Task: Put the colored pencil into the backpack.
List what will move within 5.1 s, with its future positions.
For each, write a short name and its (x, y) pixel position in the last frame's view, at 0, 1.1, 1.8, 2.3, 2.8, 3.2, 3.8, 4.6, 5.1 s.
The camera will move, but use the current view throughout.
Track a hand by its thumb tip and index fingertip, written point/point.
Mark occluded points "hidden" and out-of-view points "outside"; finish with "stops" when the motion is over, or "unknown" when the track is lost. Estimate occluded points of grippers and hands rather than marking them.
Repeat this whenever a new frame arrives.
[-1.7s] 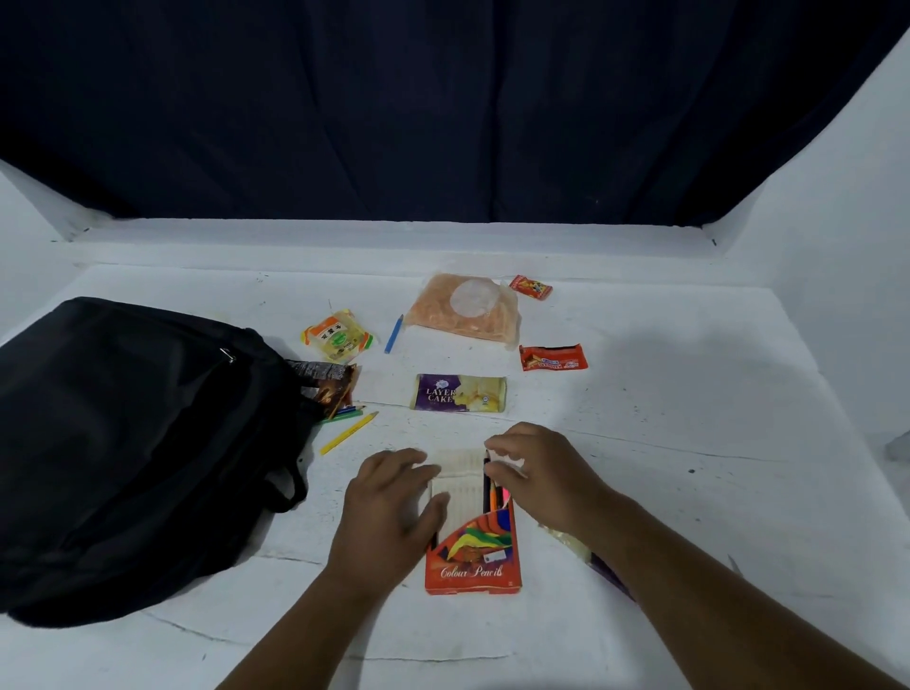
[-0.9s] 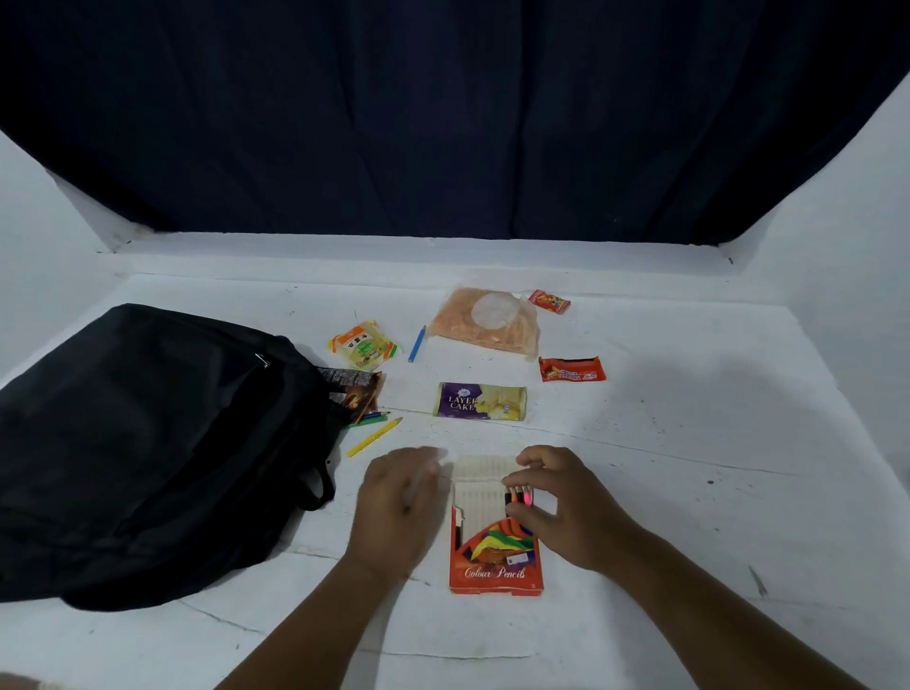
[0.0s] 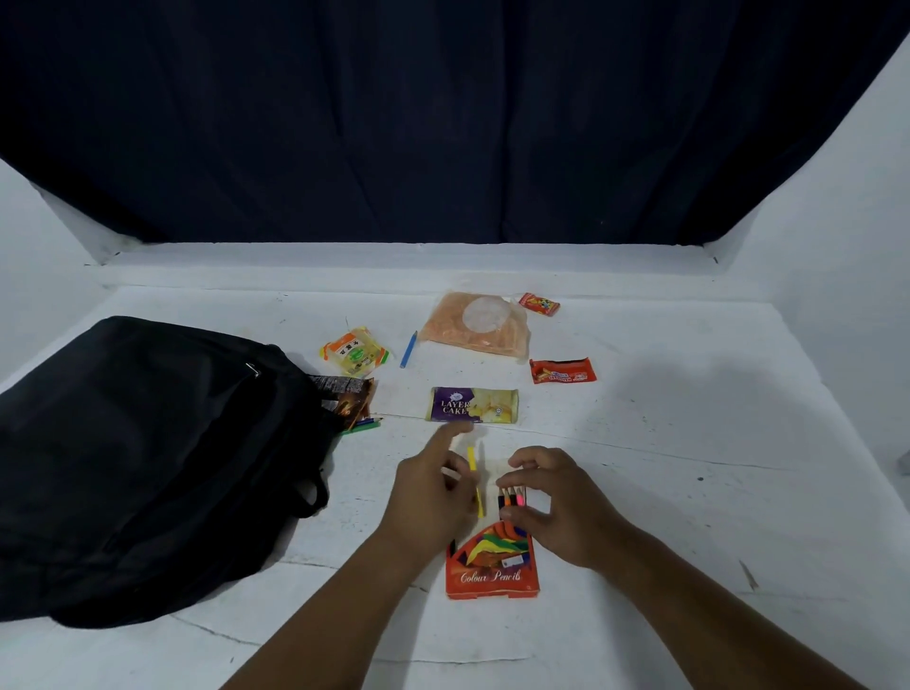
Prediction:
yellow pencil: (475, 481) (496, 508) stops
dark blue pencil: (363, 423) (363, 423) hidden hidden (474, 503) (482, 501) (489, 510) stops
green pencil: (363, 428) (363, 428) (363, 428) (363, 428) (363, 428) (363, 428) (363, 428) (349, 413) (342, 405)
left hand: (469, 473)/(478, 434) (490, 507)/(494, 495) (359, 434)/(375, 398) (368, 429)/(381, 429) (477, 462)/(477, 451) (492, 495)/(482, 466) (483, 488)/(478, 493) (375, 449)/(381, 445) (383, 451)/(384, 450)
right hand: (497, 507)/(493, 478) (498, 515)/(497, 471) (497, 514)/(497, 477) (499, 514)/(499, 478) (499, 512)/(497, 477) (497, 512)/(496, 477) (495, 508)/(495, 468) (408, 371)/(401, 358) (412, 365)/(420, 345)

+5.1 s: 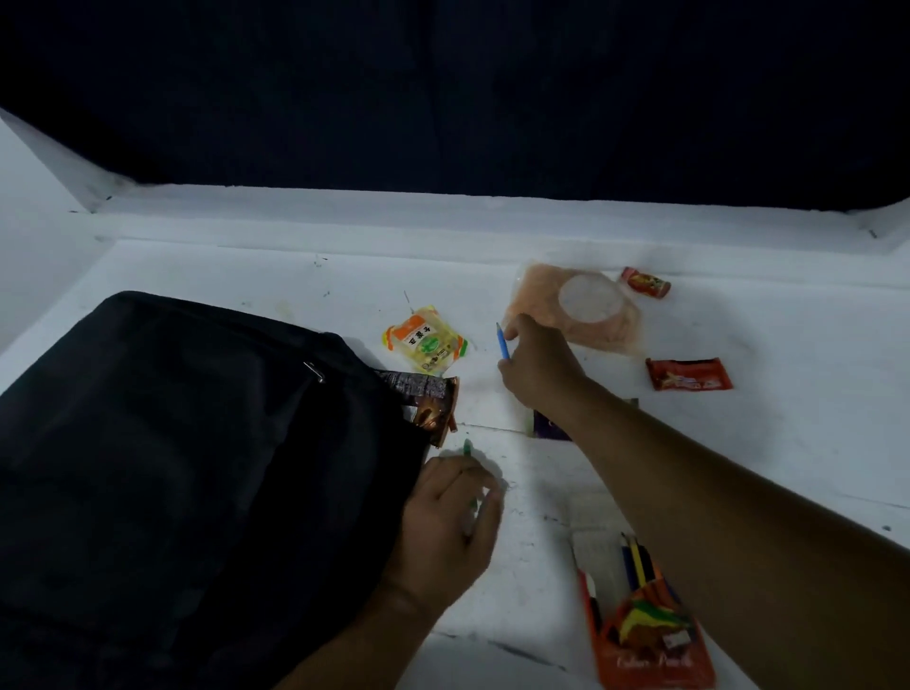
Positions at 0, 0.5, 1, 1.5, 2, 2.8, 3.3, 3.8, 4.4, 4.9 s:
red colored pencil box: (640, 612) (640, 612) (637, 615) (645, 623) (648, 624) (644, 615) (644, 617) (642, 613) (641, 612) (618, 628)
green pencil: (468, 451) (497, 485) (539, 526) (563, 542) (617, 581) (624, 601) (628, 587) (625, 570) stops
light blue pencil: (503, 343) (610, 466) (616, 542) (631, 579) stops
left hand: (493, 486)/(493, 485) (505, 514)/(518, 501) (595, 571)/(572, 526) (583, 561)/(573, 528) (611, 572)/(614, 521) (622, 581)/(600, 527) (638, 572)/(615, 527) (633, 579)/(610, 521) (557, 514)/(553, 487) (443, 416)/(420, 434)
right hand: (502, 361)/(508, 335) (599, 470)/(620, 408) (611, 552)/(612, 474) (624, 600)/(613, 529) (628, 607)/(616, 530) (627, 603)/(624, 511) (626, 606)/(623, 512) (629, 605)/(626, 513) (610, 519)/(608, 479) (507, 455)/(505, 436)

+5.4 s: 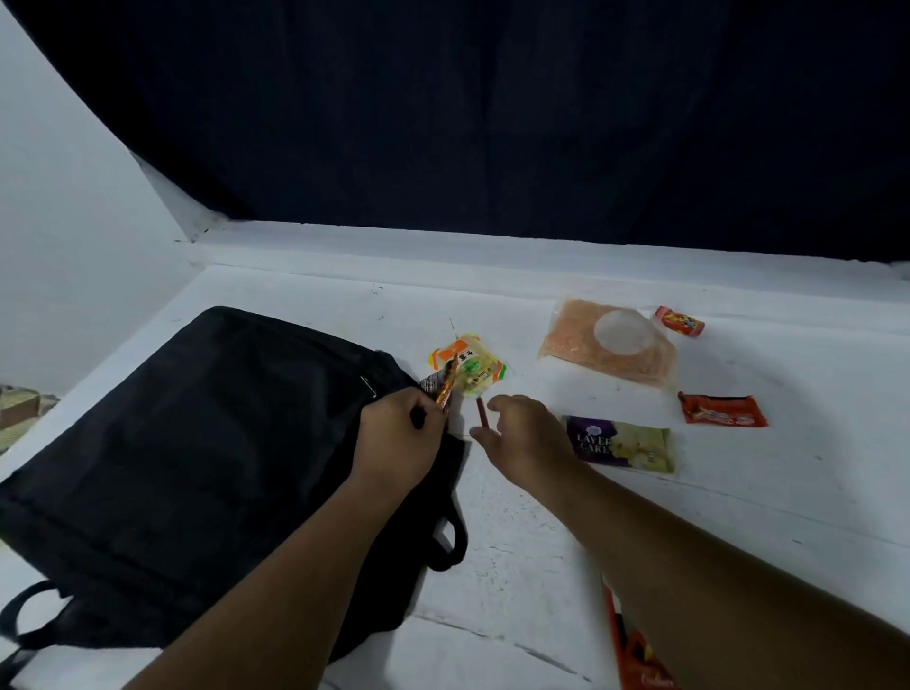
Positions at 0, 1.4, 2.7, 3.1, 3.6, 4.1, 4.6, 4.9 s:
red colored pencil box: (636, 650) (656, 640) (669, 646) (674, 627) stops
brown pencil: (482, 414) (626, 565) hidden hidden hidden hidden hidden hidden
black backpack: (235, 477) (235, 477) (235, 477) (235, 477) (255, 472) (198, 450) (202, 321) (166, 291)
brown snack packet: (441, 386) (468, 405) stops
left hand: (429, 409)/(435, 423) (611, 580)/(603, 534) (563, 561)/(562, 532) (339, 579)/(336, 540) outside/(192, 537) (193, 539)/(165, 448) (48, 387)/outside (20, 340)/outside
right hand: (476, 425)/(491, 401) (621, 584)/(623, 517) (636, 572)/(627, 539) (474, 590)/(456, 559) (289, 627)/(281, 567) (242, 469)/(186, 452) (342, 420)/(339, 390) (324, 474)/(326, 460)

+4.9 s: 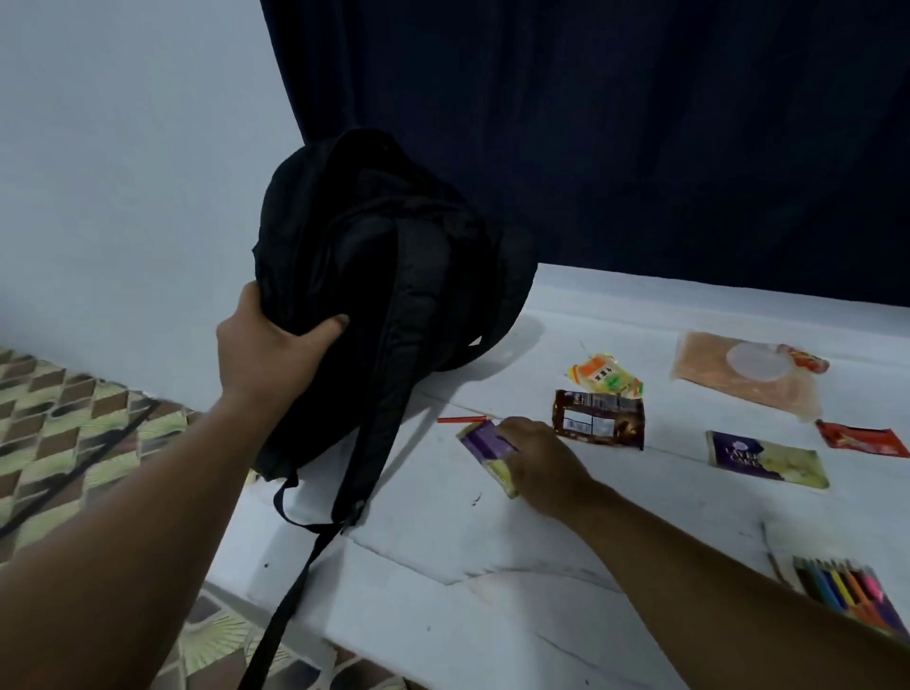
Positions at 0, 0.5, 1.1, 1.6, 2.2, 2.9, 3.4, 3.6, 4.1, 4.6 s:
red colored pencil box: (850, 598) (850, 598) (850, 598) (850, 598) (868, 634) (848, 630) (847, 630) (848, 630) (845, 620) (838, 617)
red pencil: (459, 420) (480, 409) (690, 494) outside (833, 564) (815, 584) (818, 581) (821, 581) (821, 589) hidden
black backpack: (377, 292) (412, 315) (419, 420) (435, 425) stops
left hand: (343, 311)/(288, 290) (385, 338)/(332, 308) (530, 523)/(490, 434) (807, 587)/(760, 517) (867, 644)/(776, 555) (852, 638)/(769, 558) (847, 636)/(767, 557) (853, 637)/(770, 557) (859, 634)/(770, 554) (831, 613)/(766, 558)
right hand: (506, 455)/(497, 446) (494, 414)/(493, 423) (717, 500)/(717, 499) outside/(899, 502) (818, 518)/(800, 495) (789, 564)/(773, 531) (794, 576)/(780, 540) (803, 570)/(781, 541) (849, 534)/(831, 525) (853, 574)/(828, 534)

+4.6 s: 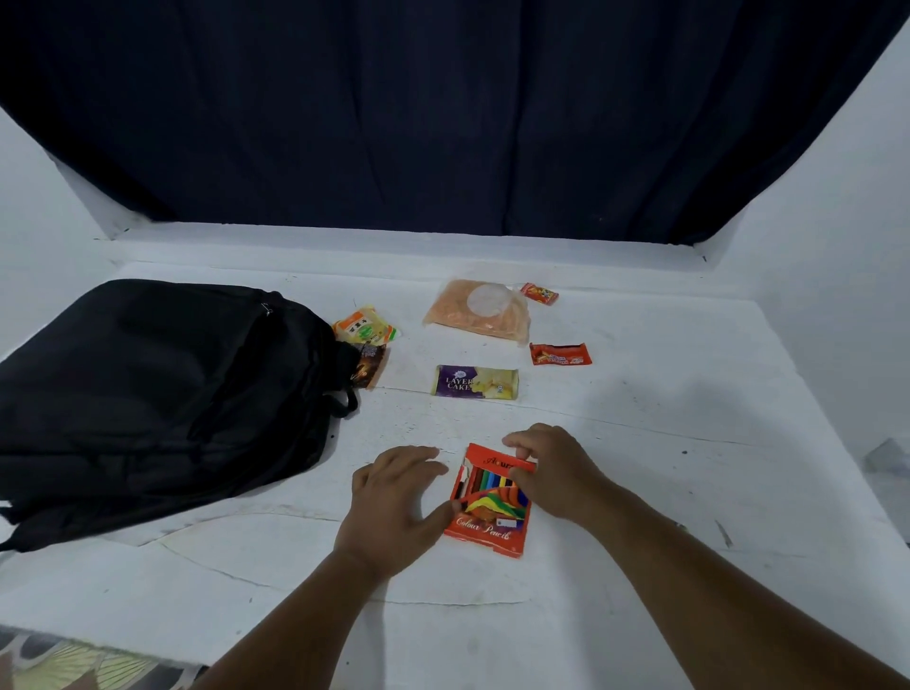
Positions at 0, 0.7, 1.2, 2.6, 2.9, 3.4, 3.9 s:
red colored pencil box: (492, 502) (478, 511) (440, 446) (357, 352) (364, 364) (310, 347) (262, 335)
left hand: (460, 499)/(446, 466) (455, 492)/(454, 486) (398, 421)/(396, 413) (283, 396)/(279, 405) (216, 359)/(225, 360) (94, 292)/(85, 332) (187, 381)/(131, 322)
right hand: (507, 465)/(502, 438) (491, 488)/(489, 464) (460, 444)/(464, 410) (386, 361)/(400, 344) (392, 369)/(403, 354) (344, 356)/(353, 337) (294, 345)/(303, 328)

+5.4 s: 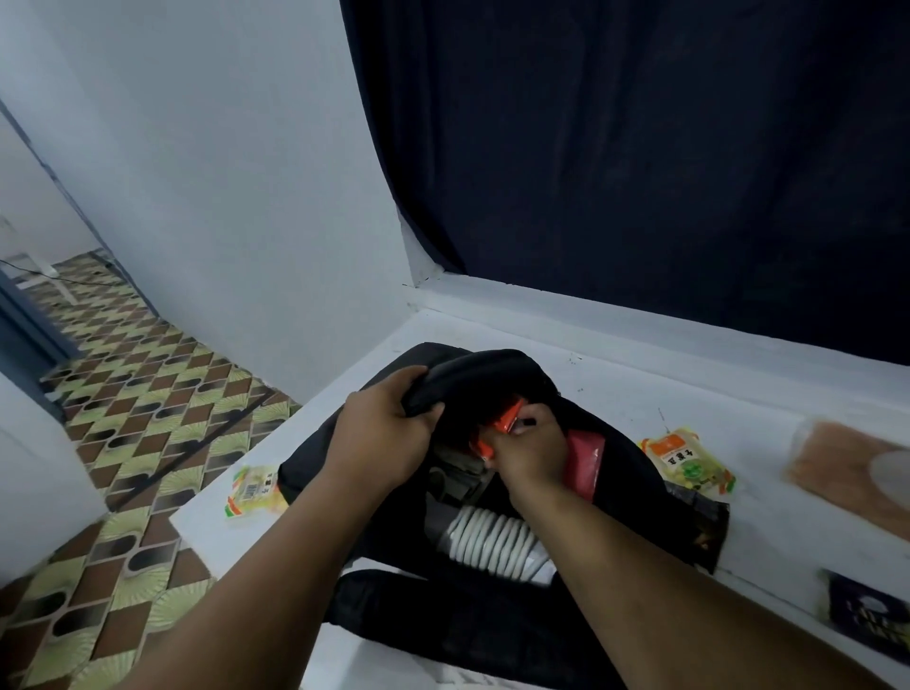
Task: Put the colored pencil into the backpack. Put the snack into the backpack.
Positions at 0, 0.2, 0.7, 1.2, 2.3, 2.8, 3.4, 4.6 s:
black backpack: (476, 498) (468, 499) (437, 509) (430, 483) (465, 524) (463, 522) (422, 522) (448, 524)
brown snack packet: (700, 526) (700, 526) (700, 526) (700, 526) (718, 546) (712, 483) (567, 487) hidden
yellow and orange snack packet: (688, 464) (688, 464) (688, 464) (688, 464) (688, 464) (688, 464) (688, 464) (665, 461)
left hand: (435, 400)/(438, 370) (450, 421)/(438, 377) (452, 411)/(455, 396) (618, 573)/(596, 512) (542, 529)/(532, 494) (512, 437)/(518, 446) (500, 419)/(503, 424) (514, 453)/(518, 446)
right hand: (479, 435)/(503, 420) (490, 438)/(519, 425) (606, 471)/(598, 465) (672, 614)/(697, 590) (737, 539)/(728, 553) (746, 493)/(743, 476) (606, 504)/(618, 483) (695, 468)/(672, 432)

